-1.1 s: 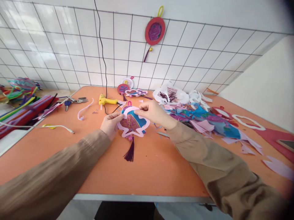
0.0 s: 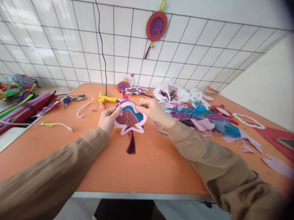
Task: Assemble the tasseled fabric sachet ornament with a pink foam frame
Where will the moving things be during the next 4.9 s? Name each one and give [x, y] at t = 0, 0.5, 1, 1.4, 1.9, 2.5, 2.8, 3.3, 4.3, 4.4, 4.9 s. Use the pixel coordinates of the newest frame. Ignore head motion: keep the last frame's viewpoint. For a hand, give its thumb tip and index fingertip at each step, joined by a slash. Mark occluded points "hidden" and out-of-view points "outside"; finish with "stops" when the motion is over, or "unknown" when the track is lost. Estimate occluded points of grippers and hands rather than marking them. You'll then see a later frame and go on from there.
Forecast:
left hand: [125, 107]/[122, 115] [127, 107]/[123, 115] [124, 107]/[120, 116] [121, 104]/[122, 112] [119, 107]/[118, 111] [123, 110]/[122, 111] [125, 109]/[124, 112] [128, 111]/[125, 114] [123, 107]/[122, 117] [125, 110]/[123, 117] [126, 111]/[126, 114]

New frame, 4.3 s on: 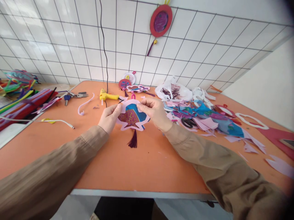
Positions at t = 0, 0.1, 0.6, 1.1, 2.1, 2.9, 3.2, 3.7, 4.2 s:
blue patterned fabric sachet with tassel: [132, 116] [133, 116] [134, 114] [133, 115] [128, 110] [129, 111] [132, 109] [131, 108] [129, 107]
pink cloud-shaped foam frame: [133, 115] [134, 115] [134, 114] [133, 114] [128, 109] [129, 111] [131, 108] [130, 107] [128, 106]
left hand: [125, 105]/[124, 114] [127, 107]/[125, 114] [128, 108]/[128, 112] [125, 104]/[125, 112] [122, 104]/[120, 108] [122, 102]/[123, 107] [124, 102]/[128, 110] [133, 114]/[129, 117] [131, 114]/[128, 116]

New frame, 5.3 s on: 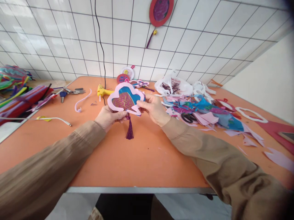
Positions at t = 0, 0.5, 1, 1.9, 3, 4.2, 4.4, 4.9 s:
blue patterned fabric sachet with tassel: [126, 100] [124, 99] [123, 98] [124, 101] [124, 102] [137, 89] [131, 93] [121, 98]
pink cloud-shaped foam frame: [125, 100] [123, 98] [122, 97] [123, 102] [124, 102] [108, 107] stops
left hand: [130, 112]/[127, 112] [129, 112]/[125, 111] [127, 110]/[124, 110] [121, 100]/[124, 107] [118, 103]/[115, 105] [112, 104]/[108, 89] [118, 98]/[118, 96] [126, 102]/[123, 101]
right hand: [136, 102]/[140, 104] [133, 105]/[135, 102] [130, 111]/[132, 109] [132, 108]/[132, 109] [135, 101]/[138, 110] [147, 86]/[151, 97] [146, 84]/[151, 97] [142, 101]/[143, 102]

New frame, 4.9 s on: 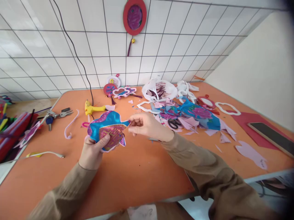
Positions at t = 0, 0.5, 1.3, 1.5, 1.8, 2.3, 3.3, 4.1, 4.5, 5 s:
blue patterned fabric sachet with tassel: [107, 130] [106, 133] [109, 137] [108, 137] [108, 137] [110, 137] [111, 137] [114, 137] [115, 131] [116, 131]
large black-handled scissors: [156, 140] [156, 140] [148, 130] [146, 134] [143, 135] [143, 134] [144, 133] [143, 131] [143, 120] [142, 119]
left hand: [112, 135]/[110, 130] [112, 135]/[110, 126] [112, 136]/[112, 132] [110, 136]/[109, 131] [111, 134]/[109, 131] [112, 136]/[111, 134] [112, 135]/[110, 131] [116, 136]/[116, 132] [117, 131]/[117, 126] [118, 130]/[117, 125]
right hand: [127, 130]/[128, 128] [171, 134]/[163, 134] [160, 145]/[148, 135] [153, 146]/[145, 134] [154, 146]/[144, 137] [153, 145]/[143, 136] [154, 144]/[144, 135] [147, 145]/[141, 135] [150, 132]/[140, 129] [149, 131]/[142, 130]

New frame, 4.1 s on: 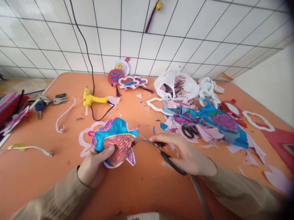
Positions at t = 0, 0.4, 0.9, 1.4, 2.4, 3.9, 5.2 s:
blue patterned fabric sachet with tassel: [114, 142] [117, 135] [118, 135] [118, 135] [115, 132] [116, 135] [122, 141]
large black-handled scissors: [161, 152] [161, 138] [161, 138] [162, 138] [164, 145] [168, 144] [159, 149]
left hand: [116, 142]/[117, 134] [119, 136]/[120, 128] [120, 135]/[120, 126] [120, 136]/[120, 128] [117, 133]/[117, 127] [117, 137]/[117, 127] [116, 134]/[124, 128]
right hand: [158, 161]/[149, 144] [166, 147]/[149, 137] [166, 147]/[152, 139] [168, 146]/[153, 143] [164, 151]/[152, 148] [180, 152]/[158, 150] [157, 157]/[156, 149]

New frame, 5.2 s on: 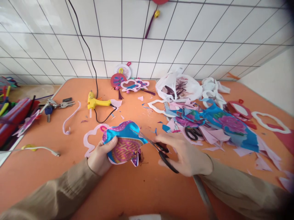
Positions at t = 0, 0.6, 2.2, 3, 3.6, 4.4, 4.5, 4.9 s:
blue patterned fabric sachet with tassel: [124, 142] [126, 145] [131, 139] [130, 139] stops
large black-handled scissors: [160, 151] [161, 151] [165, 144] [166, 144] [164, 144] [165, 145] [167, 146] [170, 144]
left hand: [118, 135]/[126, 130] [119, 140]/[126, 132] [124, 134]/[133, 128] [123, 135]/[132, 126] [125, 134]/[132, 125] [124, 133]/[131, 125] [124, 133]/[131, 125] [123, 134]/[130, 130]
right hand: [157, 158]/[157, 150] [158, 158]/[157, 150] [164, 151]/[162, 147] [164, 153]/[162, 149] [162, 154]/[162, 150] [162, 157]/[158, 150] [165, 158]/[159, 150] [172, 156]/[161, 150]

